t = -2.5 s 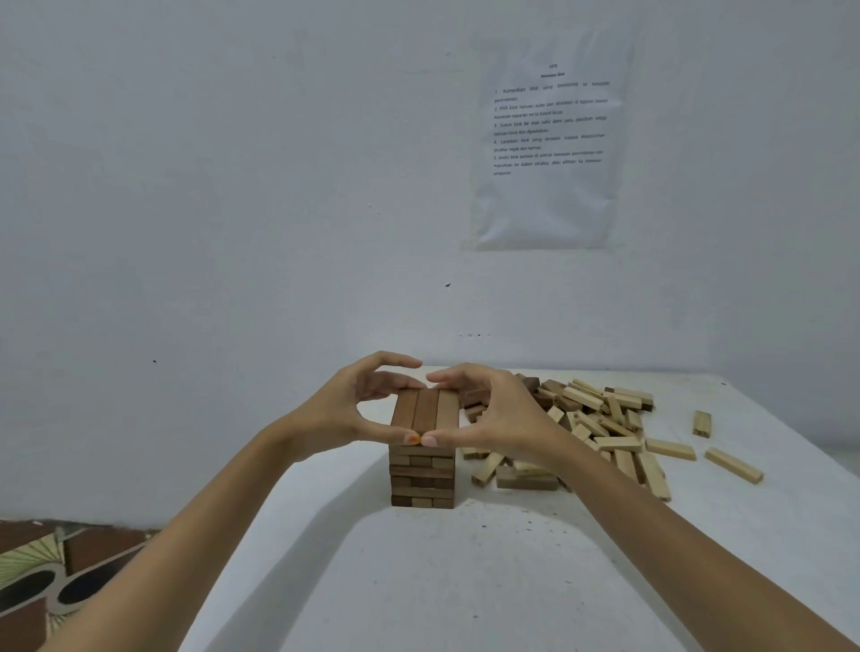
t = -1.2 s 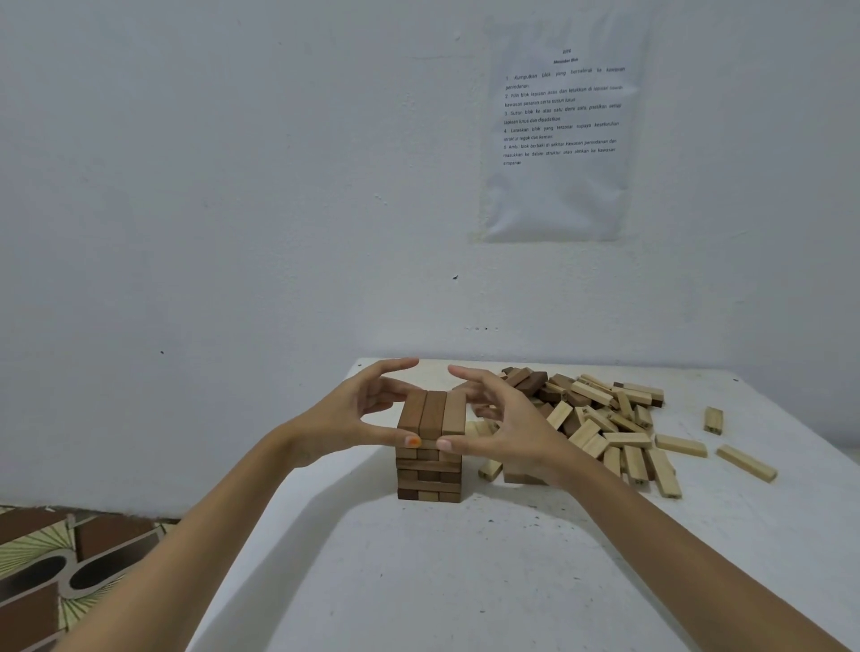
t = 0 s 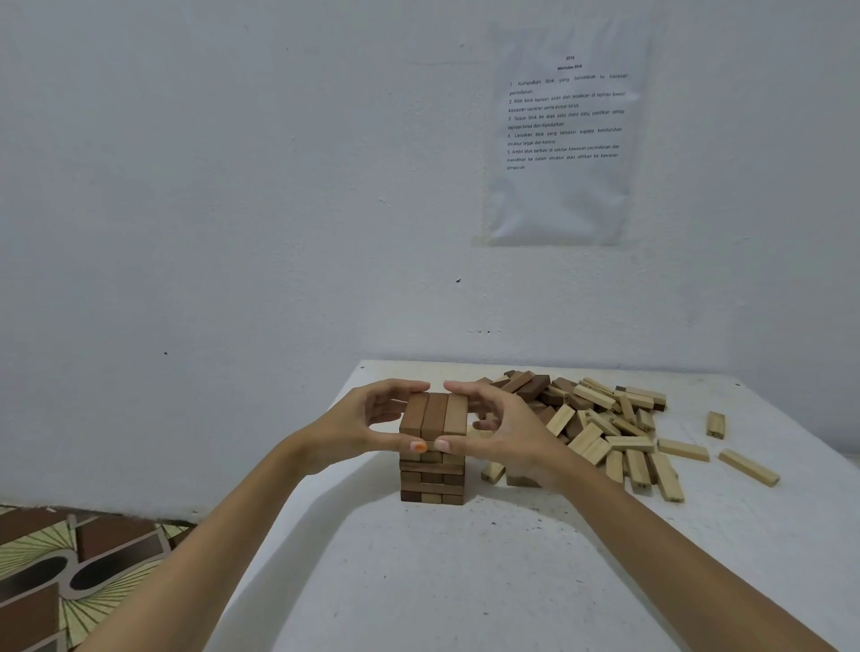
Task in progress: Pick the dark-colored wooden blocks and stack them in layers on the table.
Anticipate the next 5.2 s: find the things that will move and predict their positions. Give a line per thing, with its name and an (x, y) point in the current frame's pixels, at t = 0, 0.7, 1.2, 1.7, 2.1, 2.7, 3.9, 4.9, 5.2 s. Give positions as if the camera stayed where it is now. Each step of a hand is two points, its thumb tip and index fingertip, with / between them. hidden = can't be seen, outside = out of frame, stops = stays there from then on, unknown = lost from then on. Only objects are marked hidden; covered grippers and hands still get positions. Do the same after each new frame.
medium brown wooden block: hidden hidden hidden hidden hidden hidden hidden (603, 390) (598, 367)
left hand: (419, 448)/(430, 389) (364, 387)/(380, 386) (375, 413)/(404, 396) (380, 416)/(397, 395) (380, 413)/(402, 395) (371, 392)/(393, 366) (550, 378)/(552, 360) (551, 337)/(545, 324) (532, 331)/(540, 317)
right hand: (435, 443)/(441, 386) (475, 463)/(492, 384) (441, 493)/(468, 407) (441, 494)/(466, 403) (462, 443)/(467, 393) (494, 393)/(494, 366) (597, 377)/(584, 376) (588, 364)/(589, 361) (567, 348)/(570, 340)

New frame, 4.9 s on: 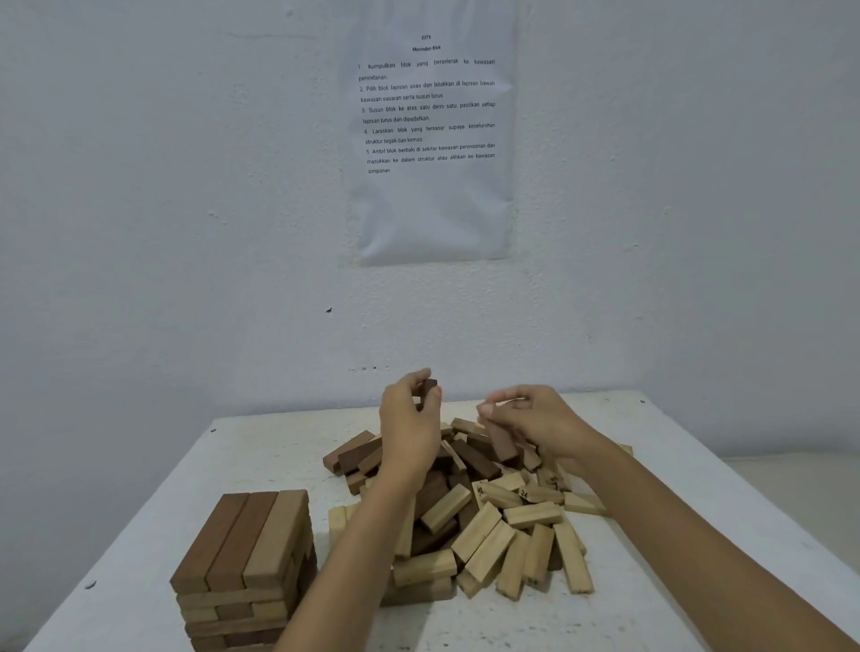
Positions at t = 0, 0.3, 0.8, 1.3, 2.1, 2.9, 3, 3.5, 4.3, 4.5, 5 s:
dark brown wooden block: (427, 390) (422, 383) (414, 388) (438, 385) outside outside outside outside outside stops
medium brown wooden block: hidden hidden hidden (473, 394) outside outside outside outside outside stops
medium brown wooden block: (500, 437) (494, 407) hidden hidden hidden outside outside outside (481, 635) stops
left hand: (432, 380)/(427, 362) (408, 375)/(420, 355) (416, 380)/(416, 363) (430, 361)/(429, 340) (445, 631)/(460, 603) (441, 648)/(454, 596) (441, 648)/(454, 596) outside/(454, 592) outside/(449, 583) outside/(459, 590) outside/(440, 597)
right hand: (481, 407)/(483, 401) (457, 387)/(462, 375) (455, 417)/(469, 414) (464, 367)/(477, 368) (462, 636)/(469, 636) (503, 637)/(476, 624) (509, 640)/(497, 614) outside/(475, 570) outside/(485, 575) outside/(500, 576) outside/(526, 593)

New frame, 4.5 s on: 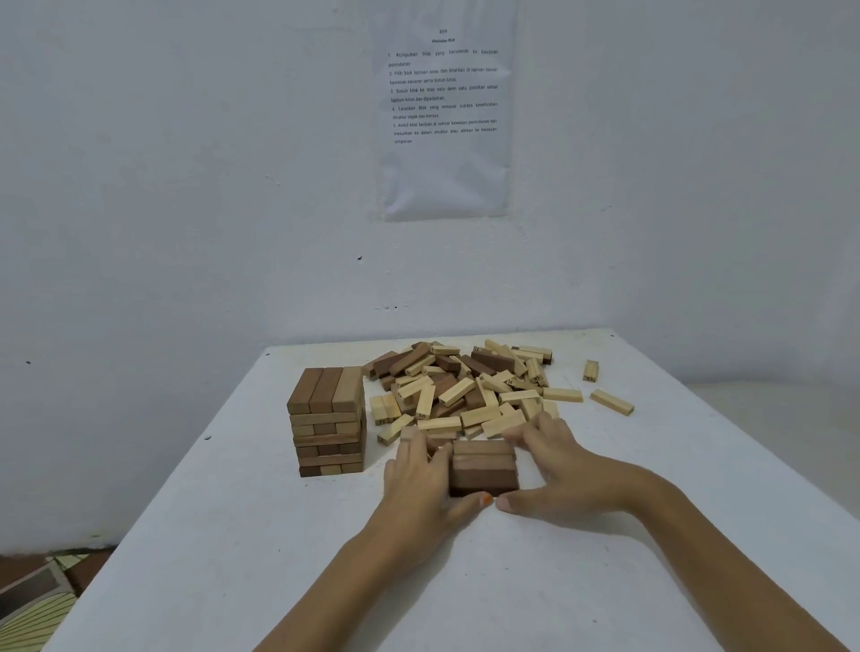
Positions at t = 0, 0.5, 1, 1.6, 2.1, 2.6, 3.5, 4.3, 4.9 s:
dark brown wooden block: (484, 480) (485, 480) (487, 480) (485, 485) (486, 485) (485, 448) (332, 368) (321, 386) (322, 388)
medium brown wooden block: (484, 462) (482, 463) (484, 463) (483, 465) (486, 465) (489, 432) (338, 353) (324, 372) (326, 373)
medium brown wooden block: (482, 448) (481, 447) (481, 448) (480, 449) (484, 451) (492, 416) (345, 340) (330, 361) (330, 362)
left hand: (490, 482)/(468, 429) (478, 480)/(455, 435) (479, 479)/(456, 443) (448, 413)/(460, 411) (430, 415)/(462, 429) (434, 401)/(460, 398) (253, 336)/(315, 323) (244, 364)/(295, 343) (261, 365)/(278, 347)
right hand: (493, 497)/(495, 426) (504, 489)/(512, 431) (510, 485)/(512, 432) (507, 489)/(502, 421) (484, 497)/(486, 427) (487, 472)/(498, 402) (335, 387)/(353, 321) (322, 402)/(337, 343) (342, 389)/(378, 338)

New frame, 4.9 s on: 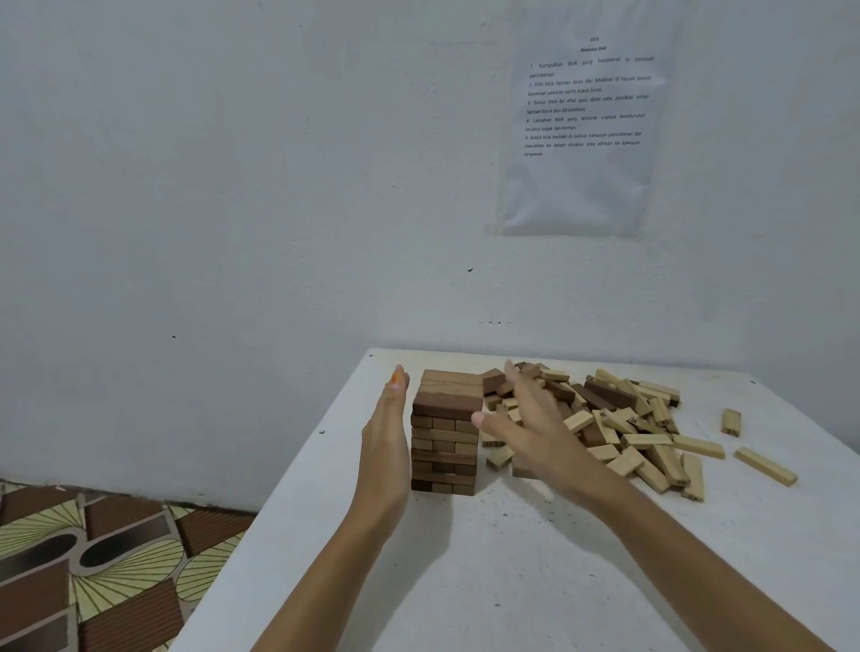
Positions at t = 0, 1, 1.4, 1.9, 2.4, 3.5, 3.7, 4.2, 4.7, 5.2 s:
reddish-brown wooden block: hidden hidden hidden hidden hidden hidden hidden (575, 372) (585, 374) (590, 358)
dark brown wooden block: hidden hidden hidden hidden hidden hidden hidden hidden (597, 382) (619, 366)
dark brown wooden block: hidden hidden hidden hidden hidden (597, 386) (600, 390) (631, 371) (617, 384) (644, 363)
left hand: (395, 375)/(405, 356) (418, 395)/(418, 362) (418, 396)/(418, 364) (407, 380)/(412, 346) (569, 390)/(596, 384) (575, 406)/(565, 400) (576, 409)/(566, 398) (577, 346)/(566, 352) (580, 355)/(585, 357) (584, 334)/(578, 333)
right hand: (468, 408)/(500, 358) (467, 413)/(484, 370) (466, 413)/(486, 369) (498, 384)/(505, 353) (639, 381)/(612, 367) (578, 399)/(591, 387) (582, 406)/(590, 380) (628, 375)/(622, 375) (602, 388)/(612, 390) (617, 354)/(617, 356)

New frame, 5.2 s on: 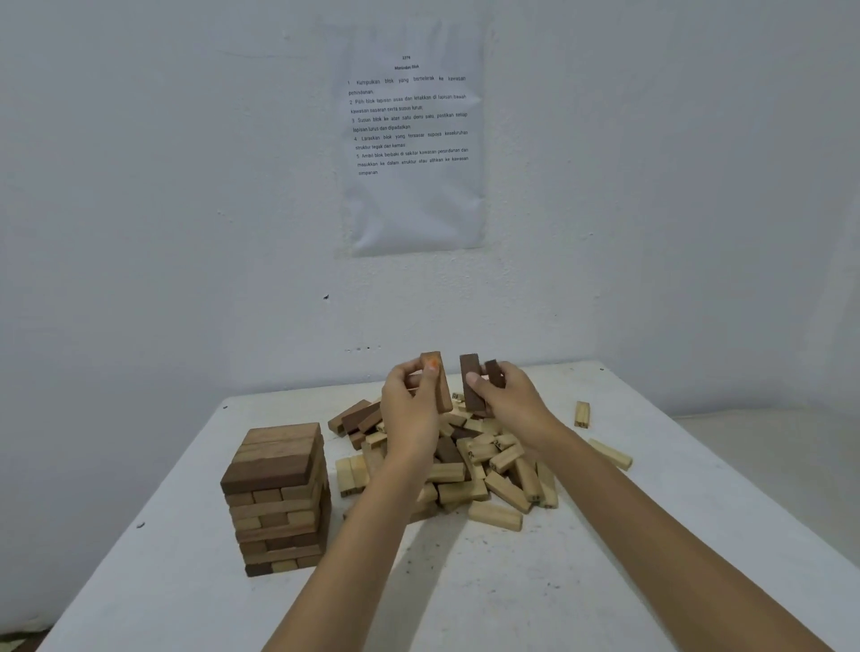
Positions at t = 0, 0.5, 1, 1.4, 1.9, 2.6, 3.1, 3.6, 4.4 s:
reddish-brown wooden block: (438, 382) (435, 497) (434, 561) (433, 575) (432, 577) (436, 586) (464, 615) (464, 604) (461, 605)
dark brown wooden block: (472, 382) (471, 493) (459, 571) (459, 576) (459, 576) (458, 576) (456, 588) (456, 580) (455, 580)
dark brown wooden block: (494, 375) (508, 465) (485, 534) (505, 542) (501, 556) (476, 561) (450, 566) (450, 560) (451, 559)
left hand: (428, 358)/(425, 356) (436, 471)/(432, 444) (430, 540)/(436, 514) (414, 537)/(424, 519) (419, 553)/(416, 528) (442, 563)/(428, 524) (440, 592)/(407, 530) (458, 622)/(396, 528) (453, 615)/(408, 531)
right hand: (468, 371)/(471, 371) (476, 474)/(467, 475) (460, 540)/(462, 560) (494, 509)/(473, 531) (494, 525)/(502, 519) (420, 623)/(470, 481) (477, 647)/(436, 511) (488, 619)/(490, 526) (493, 616)/(491, 531)

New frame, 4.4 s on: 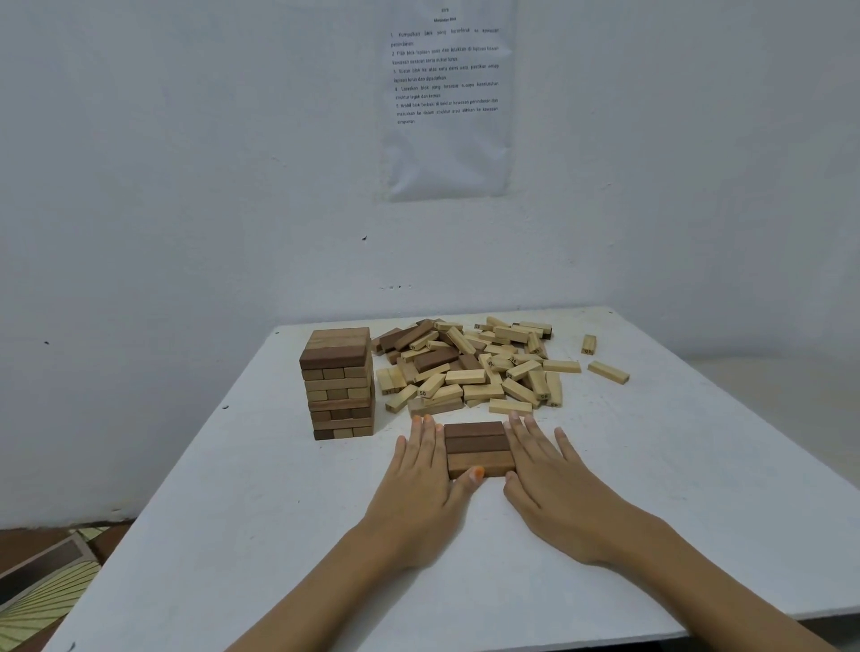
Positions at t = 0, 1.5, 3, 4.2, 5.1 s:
reddish-brown wooden block: (481, 462) (455, 446) (458, 445) (406, 356) (316, 331)
dark brown wooden block: (477, 444) (475, 443) (478, 444) (429, 358) (336, 330)
dark brown wooden block: (474, 429) (497, 441) (498, 442) (452, 357) (355, 329)
left hand: (476, 463)/(440, 411) (466, 470)/(453, 408) (476, 475)/(463, 397) (423, 391)/(412, 320) (326, 352)/(316, 304)
right hand: (506, 468)/(506, 415) (499, 464)/(498, 410) (487, 475)/(474, 407) (437, 394)/(434, 327) (334, 353)/(338, 301)

